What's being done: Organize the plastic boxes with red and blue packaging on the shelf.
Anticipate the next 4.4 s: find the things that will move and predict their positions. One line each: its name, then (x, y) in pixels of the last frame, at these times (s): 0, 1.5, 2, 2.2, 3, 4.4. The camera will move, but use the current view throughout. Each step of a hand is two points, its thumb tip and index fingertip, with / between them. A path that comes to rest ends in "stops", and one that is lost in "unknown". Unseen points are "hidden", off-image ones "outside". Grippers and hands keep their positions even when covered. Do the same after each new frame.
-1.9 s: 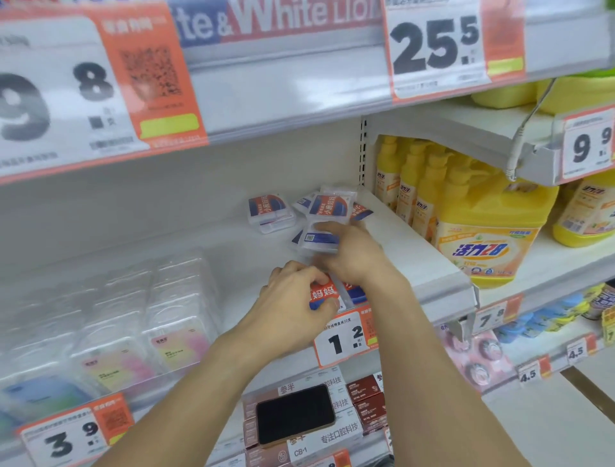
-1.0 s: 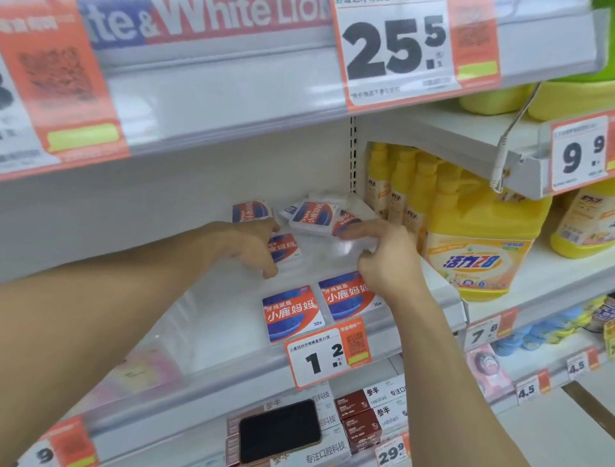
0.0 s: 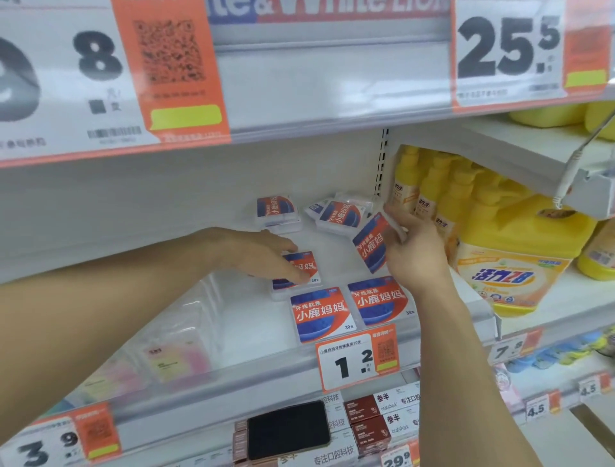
red and blue plastic floss box: (296, 271) (304, 271) (304, 271) (304, 271) (304, 269) (312, 271)
red and blue plastic floss box: (376, 242) (395, 248) (377, 251) (369, 254) (354, 260) (354, 260)
red and blue plastic floss box: (377, 226) (377, 226) (377, 226) (377, 226) (377, 226) (351, 231)
left hand: (315, 290)/(302, 264) (359, 241)/(355, 222) (350, 245)/(351, 218) (344, 245)/(345, 221) (321, 284)/(306, 265) (328, 258)/(312, 236)
right hand: (389, 225)/(389, 198) (408, 246)/(413, 240) (404, 246)/(392, 238) (393, 249)/(381, 241) (371, 276)/(370, 243) (360, 242)/(367, 220)

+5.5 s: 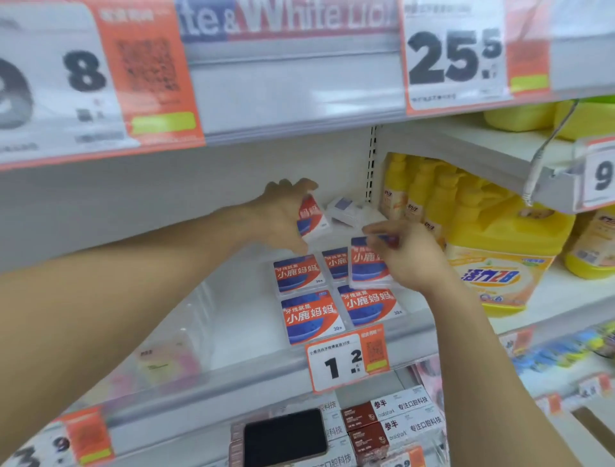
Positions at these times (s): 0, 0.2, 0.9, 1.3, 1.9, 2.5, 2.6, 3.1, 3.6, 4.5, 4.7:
red and blue plastic floss box: (309, 218) (308, 259) (317, 306) stops
red and blue plastic floss box: (371, 260) (369, 268) (370, 288) stops
red and blue plastic floss box: (348, 212) (348, 212) (348, 212) (348, 212) (348, 212) (348, 205) (342, 189) (338, 230) (349, 248) (344, 249) (344, 249)
red and blue plastic floss box: (261, 213) (261, 213) (261, 213) (261, 213) (261, 213) (233, 232) (235, 232) (244, 223) (250, 202) (295, 200) (290, 212)
left hand: (308, 252)/(316, 187) (299, 296)/(323, 219) (324, 332)/(324, 288) (318, 335)/(318, 291) (326, 329)/(320, 290) (265, 212)/(253, 201) (259, 226)/(248, 195) (247, 251)/(240, 229) (252, 207)/(263, 197) (299, 208)/(283, 178) (290, 221)/(280, 197)
right hand: (371, 234)/(362, 226) (362, 246)/(371, 227) (369, 288)/(374, 261) (366, 288)/(374, 259) (363, 279)/(380, 255) (364, 204)/(358, 189) (362, 182)/(368, 173) (350, 196)/(349, 195) (360, 247)/(361, 230) (314, 195)/(328, 175) (345, 189)/(348, 179)

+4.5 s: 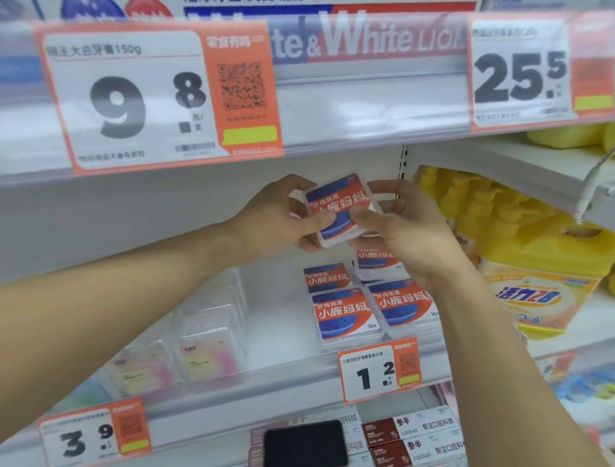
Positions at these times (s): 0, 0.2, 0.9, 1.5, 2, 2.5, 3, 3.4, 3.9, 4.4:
red and blue plastic floss box: (341, 209) (331, 220) (330, 266) (329, 270) (324, 268) stops
red and blue plastic floss box: (303, 232) (303, 232) (303, 232) (303, 232) (304, 228) (300, 231) (323, 212) (354, 292) (342, 302) (339, 304)
red and blue plastic floss box: (336, 226) (336, 226) (336, 226) (336, 226) (336, 226) (331, 227) (366, 204) (406, 277) (400, 289) (426, 293)
left hand: (338, 217)/(321, 188) (324, 229)/(315, 205) (330, 270)/(326, 252) (325, 270)/(326, 252) (312, 239)/(305, 226) (294, 249)/(293, 230) (304, 212)/(304, 215) (348, 325)/(349, 287) (350, 333)/(338, 296) (348, 339)/(335, 302)
right hand: (353, 204)/(366, 186) (382, 200)/(384, 190) (379, 265)/(389, 249) (383, 270)/(386, 251) (366, 226)/(371, 206) (325, 241)/(329, 224) (385, 192)/(390, 201) (433, 275)/(442, 267) (395, 310)/(400, 275) (434, 329)/(429, 281)

